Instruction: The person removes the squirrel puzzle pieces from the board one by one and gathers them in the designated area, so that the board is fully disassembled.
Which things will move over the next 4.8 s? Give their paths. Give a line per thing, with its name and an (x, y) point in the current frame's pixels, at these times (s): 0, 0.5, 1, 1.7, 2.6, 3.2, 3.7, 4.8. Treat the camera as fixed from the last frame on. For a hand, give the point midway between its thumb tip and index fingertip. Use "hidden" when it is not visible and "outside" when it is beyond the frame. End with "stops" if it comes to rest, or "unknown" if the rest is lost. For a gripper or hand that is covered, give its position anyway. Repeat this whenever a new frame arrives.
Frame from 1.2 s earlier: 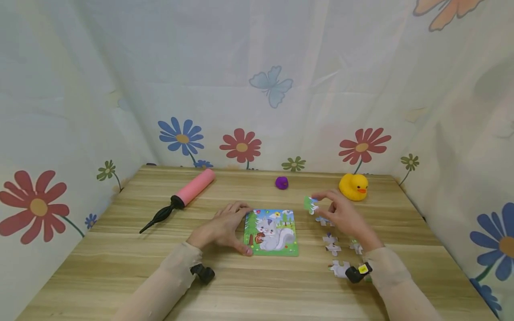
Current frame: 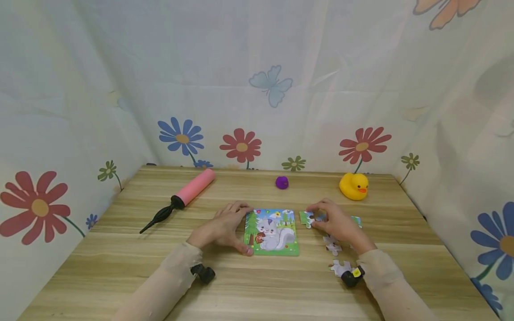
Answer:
right hand: (302, 216) (304, 214) (302, 200) (283, 196) (255, 220) (253, 230) stops

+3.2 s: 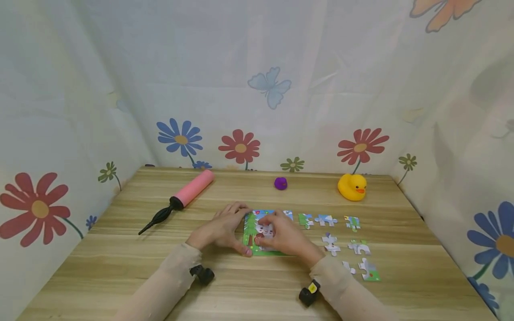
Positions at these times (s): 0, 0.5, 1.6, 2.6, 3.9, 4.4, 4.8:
green and white squirrel-face edge puzzle piece: (256, 229) (257, 228) (258, 228) (276, 207) (316, 217) (309, 234) (309, 237)
right hand: (252, 231) (252, 230) (253, 228) (272, 205) (310, 217) (303, 234) (301, 237)

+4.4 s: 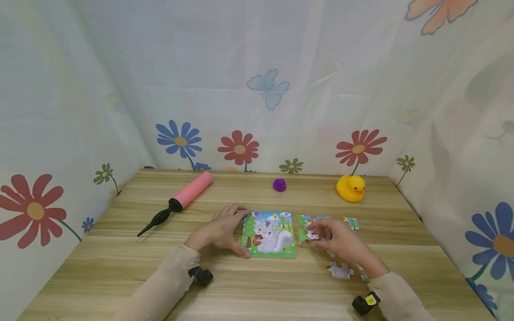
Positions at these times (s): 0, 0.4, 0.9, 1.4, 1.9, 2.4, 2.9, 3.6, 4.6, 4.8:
right hand: (302, 235) (301, 238) (302, 237) (301, 227) (282, 216) (260, 220) (251, 236) (250, 240) stops

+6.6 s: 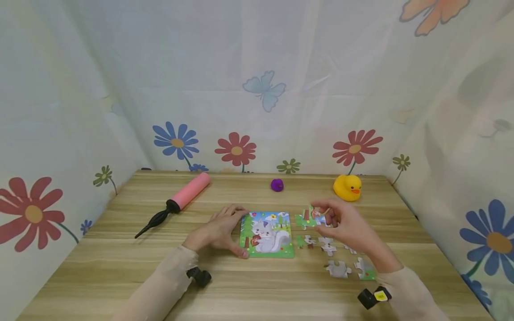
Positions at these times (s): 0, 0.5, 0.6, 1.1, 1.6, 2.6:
tree trunk and acorn corner puzzle piece: (312, 216) (310, 242) (310, 245) (308, 258) (308, 262) (308, 263)
right hand: (307, 216) (305, 240) (304, 244) (303, 256) (302, 259) (304, 255)

